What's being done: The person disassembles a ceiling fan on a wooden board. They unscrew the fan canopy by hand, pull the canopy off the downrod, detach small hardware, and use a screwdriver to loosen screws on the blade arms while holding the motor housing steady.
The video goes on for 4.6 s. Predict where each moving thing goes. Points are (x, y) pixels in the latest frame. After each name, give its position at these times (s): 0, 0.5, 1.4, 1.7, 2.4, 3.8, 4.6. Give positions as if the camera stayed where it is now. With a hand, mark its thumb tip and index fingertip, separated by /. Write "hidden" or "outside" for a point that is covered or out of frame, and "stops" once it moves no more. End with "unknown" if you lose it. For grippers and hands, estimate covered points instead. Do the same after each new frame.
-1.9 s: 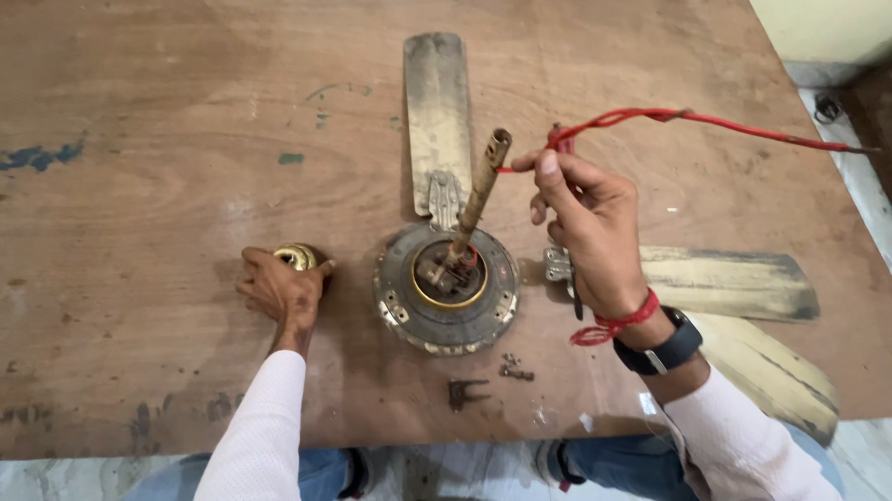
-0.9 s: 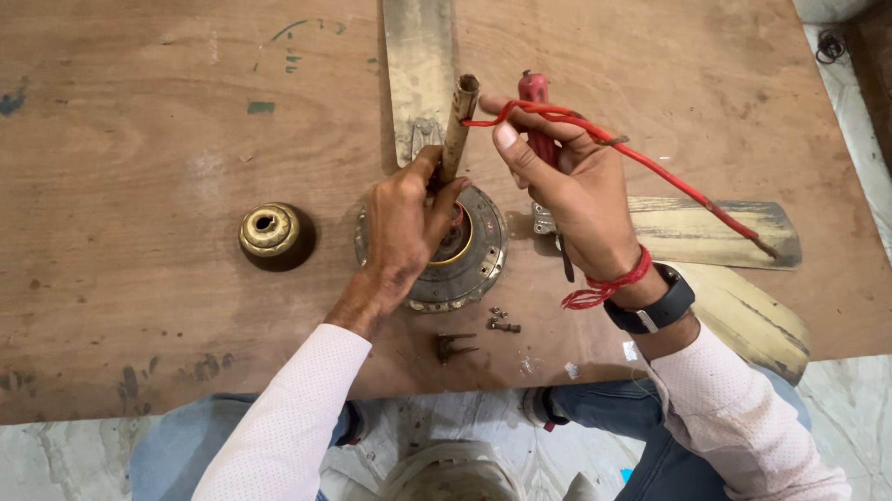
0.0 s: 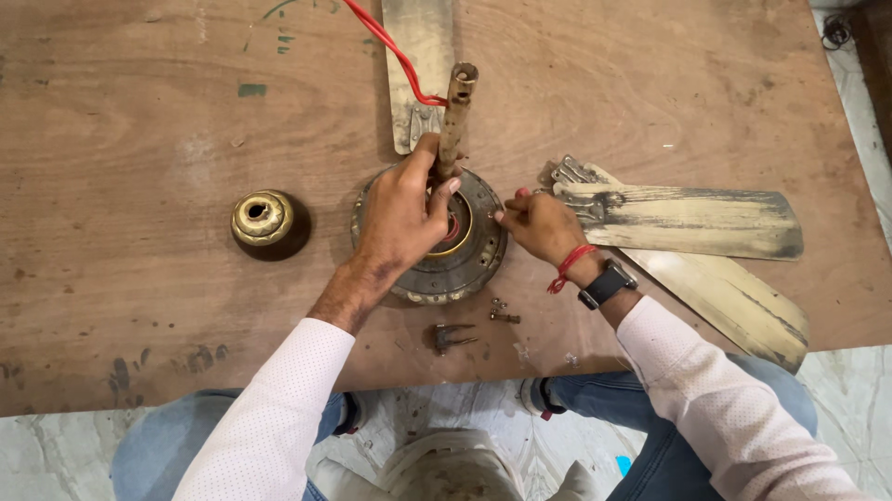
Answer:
ceiling fan motor with downrod and attached blade: (433, 234) (429, 231) (427, 216) stops
twisted red wire: (374, 28) (374, 28) (287, 103) (232, 52) (367, 55) (326, 186) (572, 268)
red-handled screwdriver: (524, 199) (518, 217) (514, 235) (551, 214) (570, 181) (553, 194) (564, 177)
left hand: (453, 181)/(449, 148) (453, 179)/(447, 147) (452, 170)/(441, 148) (438, 158)/(423, 128) (438, 164)/(425, 135) (450, 175)/(433, 136) (457, 185)/(444, 157)
right hand: (496, 217)/(507, 208) (493, 237)/(508, 242) (505, 266)/(508, 258) (544, 262)/(545, 245) (554, 245)/(565, 210) (523, 271)/(543, 209) (566, 167)/(598, 143)

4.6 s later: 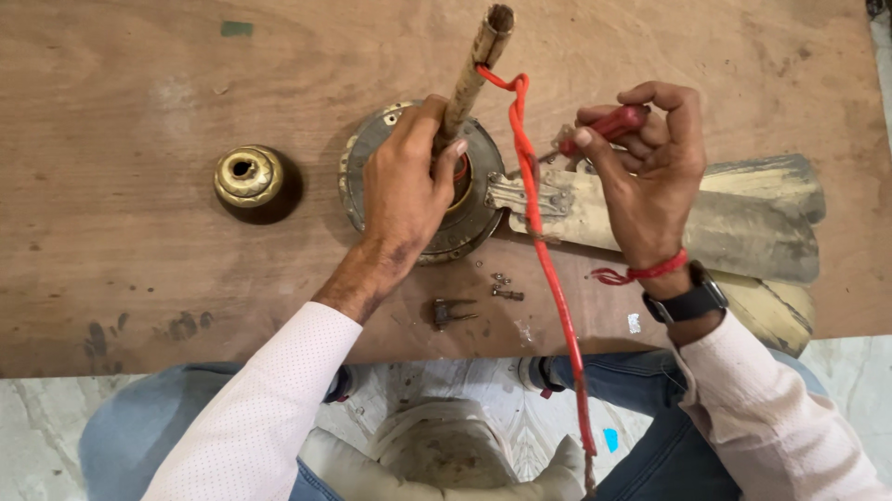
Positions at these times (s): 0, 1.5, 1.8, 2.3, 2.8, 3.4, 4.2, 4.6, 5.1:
twisted red wire: (538, 239) (538, 239) (538, 239) (538, 239) (627, 157) hidden hidden hidden hidden
red-handled screwdriver: (581, 141) (547, 151) (545, 152) (545, 152) (542, 152) stops
left hand: (460, 145)/(447, 111) (439, 169)/(441, 135) (439, 169)/(442, 132) (440, 169)/(441, 131) (448, 151)/(455, 121) (458, 150)/(449, 124) stops
right hand: (583, 129)/(623, 103) (547, 141)/(568, 107) (546, 141)/(569, 108) (542, 142)/(565, 107) (531, 152)/(553, 106) (536, 144)/(551, 101) (541, 146)/(550, 114) stops

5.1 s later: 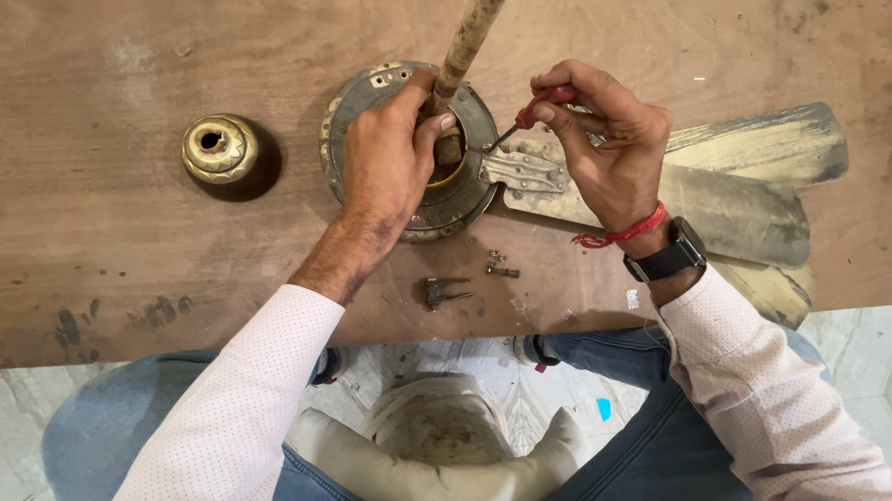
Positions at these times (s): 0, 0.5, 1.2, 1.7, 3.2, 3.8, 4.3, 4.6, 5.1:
right hand: (539, 106)/(542, 73) (545, 97)/(547, 65) (553, 91)/(557, 73) (562, 81)/(577, 51) (562, 83)/(572, 66) (568, 81)/(576, 66) (563, 78)/(575, 69) (570, 83)/(579, 66) (569, 86)/(577, 72)

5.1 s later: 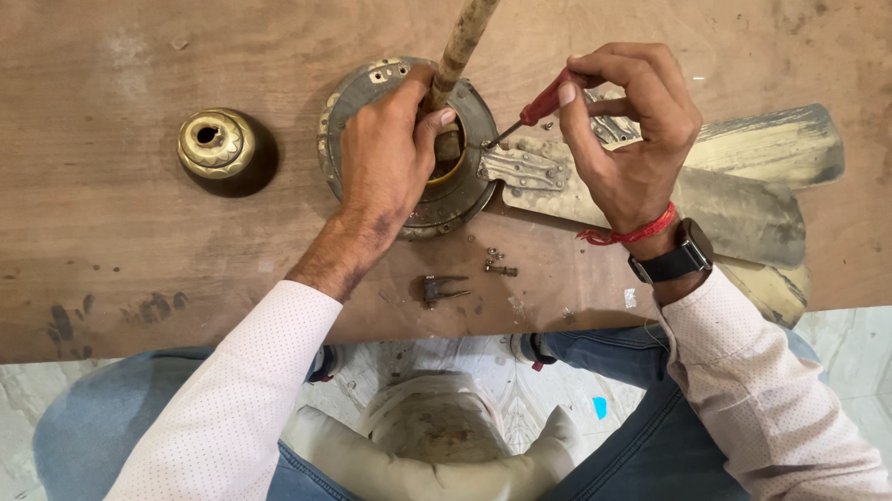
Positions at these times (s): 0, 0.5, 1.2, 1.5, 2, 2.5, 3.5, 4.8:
red-handled screwdriver: (535, 110) (530, 114) (500, 129) (497, 129) (515, 121) (533, 112) (531, 108) (531, 101)
left hand: (451, 115)/(434, 80) (528, 193)/(520, 159) (676, 295)/(628, 247) (656, 298)/(622, 246) (542, 58)/(475, 20) (476, 88)/(460, 75) (465, 93)/(451, 74) (460, 94)/(446, 68)
right hand: (570, 82)/(578, 67) (548, 90)/(560, 75) (489, 130)/(501, 107) (485, 137)/(498, 112) (517, 125)/(524, 99) (535, 97)/(553, 72) (531, 94)/(548, 67) (548, 84)/(565, 60)

